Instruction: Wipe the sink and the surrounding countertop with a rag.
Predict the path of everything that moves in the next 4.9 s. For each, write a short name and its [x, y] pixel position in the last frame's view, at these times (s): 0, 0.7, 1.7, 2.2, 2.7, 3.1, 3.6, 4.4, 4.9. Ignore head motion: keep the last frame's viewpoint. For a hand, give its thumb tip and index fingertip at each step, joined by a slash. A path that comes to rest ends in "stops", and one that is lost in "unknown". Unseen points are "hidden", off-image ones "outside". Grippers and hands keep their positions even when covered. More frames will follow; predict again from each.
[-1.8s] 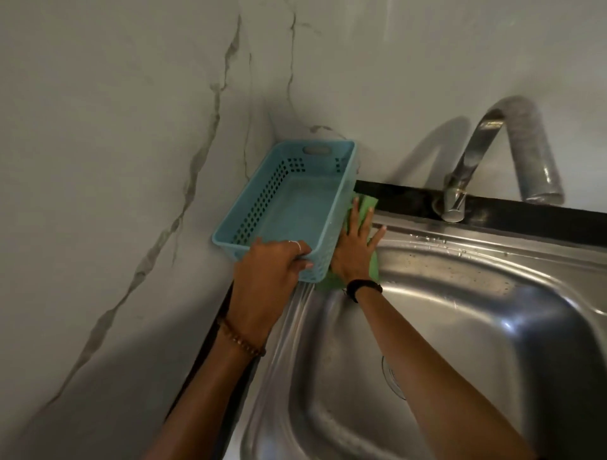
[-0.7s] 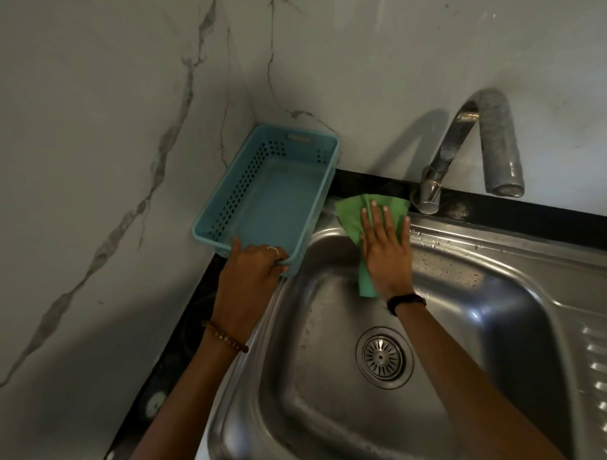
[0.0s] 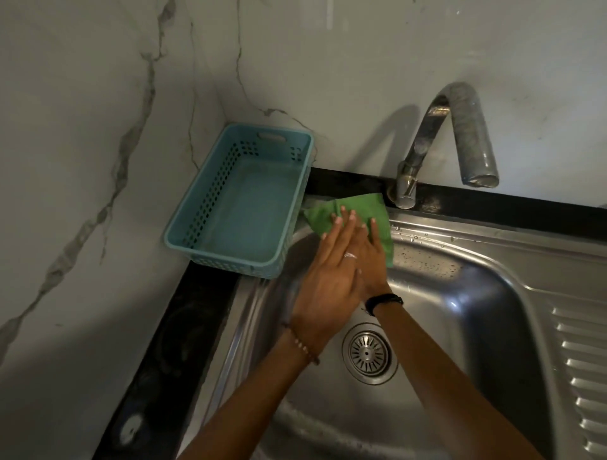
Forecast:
green cleaning rag: [355, 224] [380, 240] [581, 341] [606, 272] [454, 235] [493, 261] [562, 272] outside [564, 286]
left hand: [359, 262]/[362, 217] [325, 250]/[330, 205] [405, 264]/[433, 237] [410, 252]/[432, 221] [407, 239]/[419, 207] [414, 244]/[429, 209] [414, 244]/[427, 214] [534, 280]/[511, 250] [523, 261]/[500, 256]
right hand: [335, 244]/[337, 213] [368, 248]/[374, 216] outside outside/[602, 238] [426, 253]/[428, 220] [488, 267]/[484, 238] [534, 271]/[550, 249] outside [550, 287]/[548, 255]

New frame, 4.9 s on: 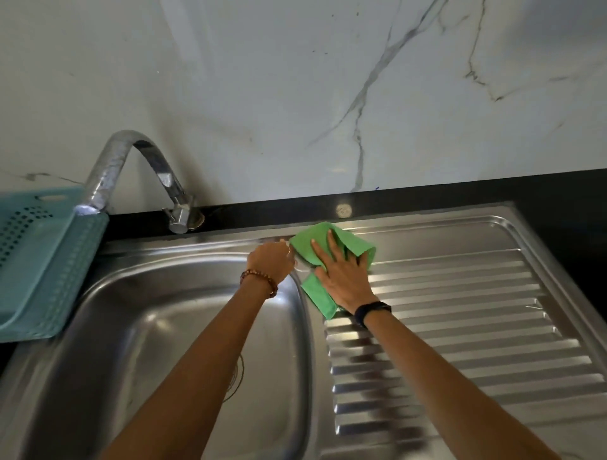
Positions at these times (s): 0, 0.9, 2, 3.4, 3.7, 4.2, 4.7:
green cleaning rag: [329, 261] [515, 270] [541, 300] [320, 289] [355, 300] [508, 288] [539, 305]
left hand: [291, 249]/[282, 250] [462, 283]/[442, 253] [454, 273]/[437, 253] [340, 351]/[305, 315] [348, 351]/[323, 317] [477, 361]/[448, 309] [460, 364]/[432, 319]
right hand: [317, 264]/[315, 239] [506, 273]/[507, 250] [530, 291]/[530, 271] [305, 299]/[295, 278] [343, 314]/[332, 287] [491, 291]/[484, 267] [524, 308]/[528, 283]

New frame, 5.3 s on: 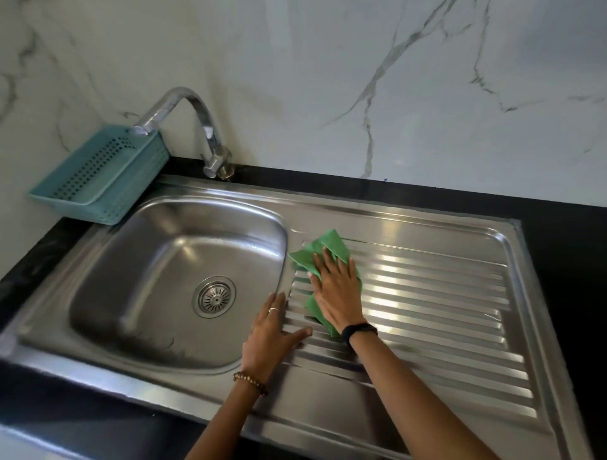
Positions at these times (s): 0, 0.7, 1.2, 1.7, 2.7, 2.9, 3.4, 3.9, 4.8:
green cleaning rag: [325, 272] [337, 286] [489, 315] [495, 341] [295, 288] [327, 305] [498, 341] [414, 336] [344, 333]
left hand: [312, 329]/[281, 290] [340, 332]/[310, 284] [422, 367]/[404, 316] [387, 353]/[375, 307] [306, 365]/[277, 309] [314, 379]/[275, 318] [427, 418]/[407, 348] [319, 402]/[272, 331] [364, 414]/[302, 330]
right hand: [312, 272]/[316, 252] [330, 291]/[329, 267] [476, 315]/[488, 290] [479, 338]/[498, 312] [282, 298]/[283, 272] [317, 312]/[317, 283] [484, 345]/[495, 313] [389, 335]/[406, 310] [333, 350]/[330, 314]

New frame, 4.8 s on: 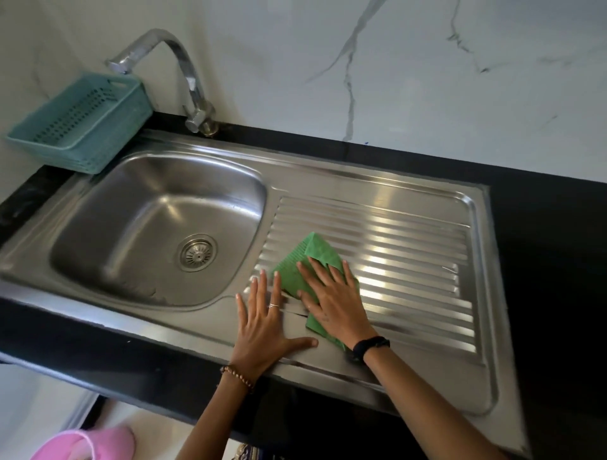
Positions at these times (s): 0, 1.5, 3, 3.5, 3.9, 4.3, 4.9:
green cleaning rag: [312, 278] [283, 282] [285, 271] [319, 279] [272, 270] [330, 293] [453, 336]
left hand: [322, 342]/[272, 271] [253, 334]/[210, 275] [253, 337]/[227, 278] [253, 336]/[225, 274] [252, 336]/[218, 273] [311, 356]/[280, 288] [373, 389]/[351, 319]
right hand: [300, 291]/[302, 261] [288, 265]/[303, 245] [256, 261]/[293, 239] [279, 262]/[322, 243] [248, 273]/[252, 246] [310, 295]/[310, 265] [441, 330]/[458, 303]

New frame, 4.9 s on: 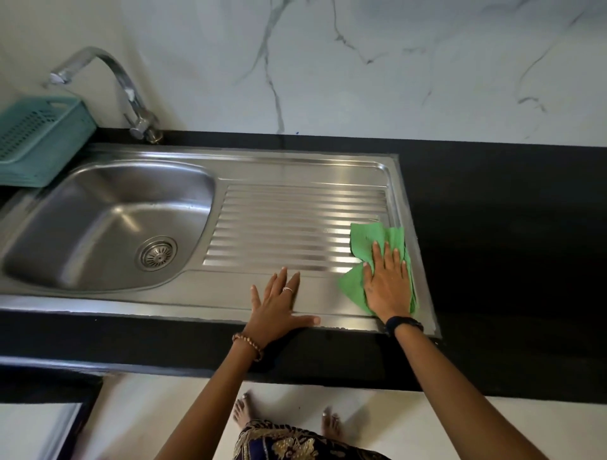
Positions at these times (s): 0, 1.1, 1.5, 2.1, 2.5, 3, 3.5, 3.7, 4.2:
green cleaning rag: [378, 266] [238, 258] [360, 266] [345, 276] [218, 258] [289, 275] [391, 290] [389, 308] [347, 288]
left hand: [318, 316]/[296, 268] [240, 309]/[181, 260] [328, 315]/[303, 260] [254, 306]/[231, 268] [215, 312]/[167, 283] [265, 312]/[231, 275] [295, 316]/[272, 278] [268, 315]/[247, 279] [193, 314]/[169, 287]
right hand: [368, 262]/[379, 240] [211, 283]/[204, 260] [335, 275]/[333, 251] [320, 280]/[317, 261] [188, 274]/[186, 256] [267, 294]/[260, 272] [372, 302]/[373, 276] [361, 320]/[358, 294] [327, 312]/[321, 281]

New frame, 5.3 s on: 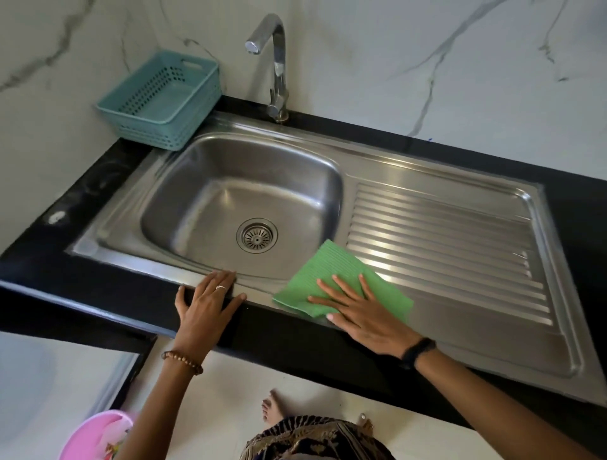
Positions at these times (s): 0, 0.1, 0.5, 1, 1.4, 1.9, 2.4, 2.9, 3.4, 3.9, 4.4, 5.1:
green cleaning rag: [340, 286] [349, 291] [288, 279] [303, 289] [206, 273] [223, 273] [150, 245] [144, 242] [160, 174] [160, 163] [145, 232] [333, 254]
left hand: [242, 290]/[234, 268] [241, 290]/[236, 270] [227, 287]/[218, 261] [205, 278]/[206, 260] [146, 248]/[153, 234] [121, 239]/[119, 218] [101, 223]/[109, 203] [127, 194]/[133, 178] [134, 175]/[138, 163] [129, 170]/[133, 157] [141, 181]/[139, 154] [173, 210]/[170, 179]
right hand: [327, 311]/[309, 292] [336, 317]/[318, 299] [263, 296]/[250, 277] [296, 313]/[278, 293] [200, 285]/[188, 260] [209, 284]/[199, 263] [126, 255]/[123, 241] [120, 250]/[116, 238] [155, 172]/[163, 158] [156, 166]/[162, 150] [140, 241]/[126, 230] [328, 274]/[314, 248]

